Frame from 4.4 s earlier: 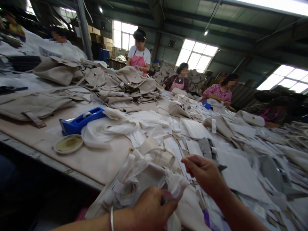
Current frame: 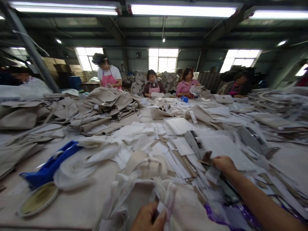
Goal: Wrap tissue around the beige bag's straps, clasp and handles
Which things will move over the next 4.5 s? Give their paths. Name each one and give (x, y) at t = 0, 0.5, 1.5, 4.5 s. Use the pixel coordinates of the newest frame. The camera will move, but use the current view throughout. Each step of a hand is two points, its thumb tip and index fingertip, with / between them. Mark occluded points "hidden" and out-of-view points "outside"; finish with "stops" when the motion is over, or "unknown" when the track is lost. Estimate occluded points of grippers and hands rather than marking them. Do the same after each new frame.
beige bag with tissue-wrapped straps: (143, 196) (138, 206) (134, 208) (138, 200)
left hand: (164, 213)/(167, 219) (167, 213)/(168, 221) (162, 215)/(163, 223) outside/(158, 204)
right hand: (210, 159)/(212, 164) (165, 213)/(169, 228) (163, 214)/(168, 229) (158, 201)/(157, 201)

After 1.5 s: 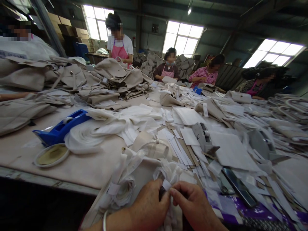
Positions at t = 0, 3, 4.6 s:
beige bag with tissue-wrapped straps: (142, 180) (147, 173) (141, 152)
small white paper band: (167, 185) hidden (172, 159)
left hand: (169, 191)/(167, 196) (166, 208)/(166, 181) (119, 143)/(124, 139)
right hand: (171, 190)/(174, 203) (167, 179)/(164, 178) (183, 172)/(167, 160)

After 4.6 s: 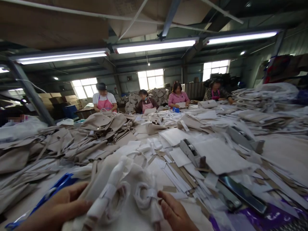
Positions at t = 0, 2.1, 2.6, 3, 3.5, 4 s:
beige bag with tissue-wrapped straps: (120, 199) (151, 204) (152, 205) (149, 208) (147, 209) (140, 212)
left hand: (93, 199)/(102, 192) (147, 185)/(142, 184) (151, 184)/(164, 177) (157, 180)/(158, 183) (148, 172)/(148, 170) (152, 168)/(155, 168)

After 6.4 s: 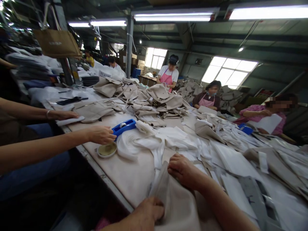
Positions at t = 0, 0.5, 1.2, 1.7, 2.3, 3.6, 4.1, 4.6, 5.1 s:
beige bag with tissue-wrapped straps: (177, 200) (174, 208) (176, 209) (181, 213) (181, 205) (186, 187) (187, 187) (186, 189) (182, 186)
right hand: (168, 169)/(171, 176) (174, 193)/(170, 184) (163, 179)/(169, 184) (167, 194)/(172, 190) (173, 178)/(170, 157) (214, 203)/(214, 198) (218, 201)/(209, 188) (212, 198)/(207, 188) (204, 178)/(195, 183)

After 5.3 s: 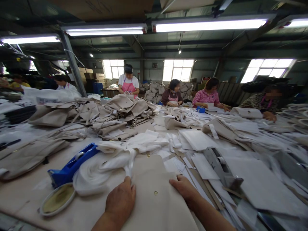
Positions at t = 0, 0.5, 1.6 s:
left hand: (131, 186)/(131, 186) (170, 210)/(175, 187) (161, 215)/(164, 187)
right hand: (170, 180)/(167, 182) (170, 182)/(169, 182) (163, 228)/(164, 185)

